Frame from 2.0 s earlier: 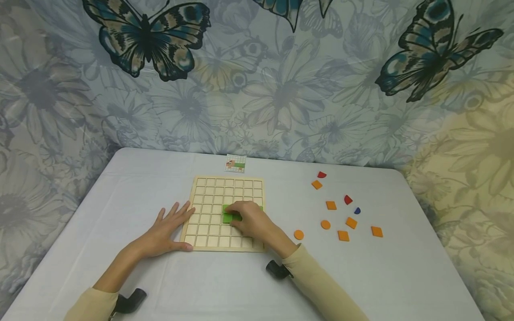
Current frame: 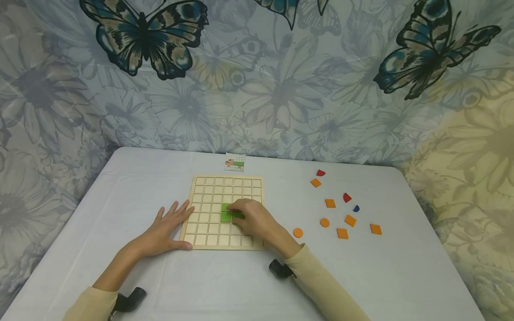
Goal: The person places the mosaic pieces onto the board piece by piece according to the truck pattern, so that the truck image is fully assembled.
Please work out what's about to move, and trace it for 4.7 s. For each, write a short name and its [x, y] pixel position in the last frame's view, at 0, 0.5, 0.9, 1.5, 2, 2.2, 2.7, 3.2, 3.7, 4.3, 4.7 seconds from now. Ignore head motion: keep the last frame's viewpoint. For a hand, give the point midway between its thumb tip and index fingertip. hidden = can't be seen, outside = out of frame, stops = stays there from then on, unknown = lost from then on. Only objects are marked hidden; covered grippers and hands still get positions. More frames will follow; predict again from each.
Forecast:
orange square tile: [330, 203] [330, 203] [330, 203] [330, 203] [330, 203] [330, 203] [330, 203] [330, 203] [329, 202] [315, 199] [304, 199]
right hand: [236, 216] [251, 210] [268, 208] [304, 203] [325, 201] [331, 200] [339, 202] [340, 203] [337, 202] [323, 199] [312, 198]

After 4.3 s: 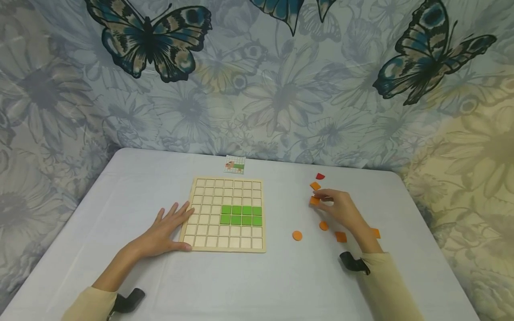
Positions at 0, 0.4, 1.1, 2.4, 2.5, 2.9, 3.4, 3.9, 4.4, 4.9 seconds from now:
orange square tile: [314, 202] [304, 201] [285, 198] [256, 200] [254, 201] [249, 201] [241, 203] [227, 204] [220, 208] [217, 208]
right hand: [323, 202] [312, 201] [292, 199] [261, 199] [259, 199] [254, 201] [246, 203] [231, 205] [223, 207] [221, 209]

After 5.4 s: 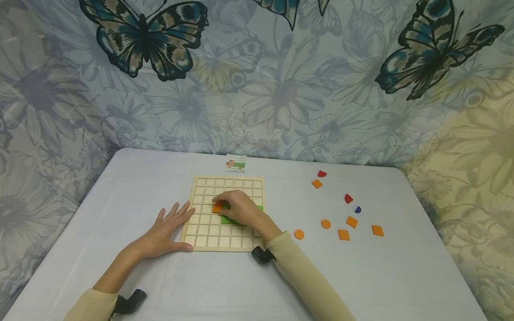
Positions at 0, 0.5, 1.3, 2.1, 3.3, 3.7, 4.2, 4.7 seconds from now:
orange square tile: [317, 184] [317, 184] [317, 184] [317, 184] [317, 184] [318, 184] [312, 183] [302, 184]
right hand: [221, 209] [221, 209] [249, 197] [297, 181] [325, 183] [327, 183] [320, 181] [309, 183]

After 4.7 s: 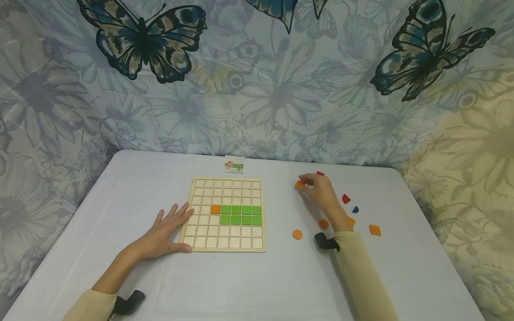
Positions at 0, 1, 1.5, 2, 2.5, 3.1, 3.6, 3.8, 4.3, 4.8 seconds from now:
orange square tile: [300, 185] [279, 188] [264, 189] [251, 192] [237, 195] [225, 197] [219, 199] stops
right hand: [307, 184] [286, 186] [270, 188] [257, 192] [242, 195] [229, 197] [222, 198] stops

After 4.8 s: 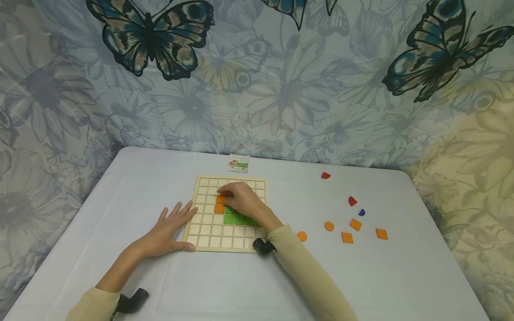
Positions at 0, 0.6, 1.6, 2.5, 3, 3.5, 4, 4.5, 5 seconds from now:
right hand: [226, 198] [225, 198] [241, 192] [294, 188] [316, 190] [339, 192] [361, 198] stops

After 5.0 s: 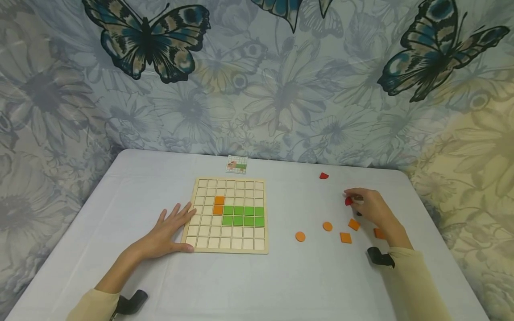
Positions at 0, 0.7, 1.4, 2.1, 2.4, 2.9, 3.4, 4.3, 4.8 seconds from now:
red quarter-circle tile: [349, 201] [347, 200] [337, 197] [322, 197] [315, 195] [303, 195] [291, 195] [266, 196] [247, 198]
right hand: [356, 200] [357, 198] [346, 197] [331, 198] [324, 197] [311, 195] [300, 196] [274, 197] [254, 199]

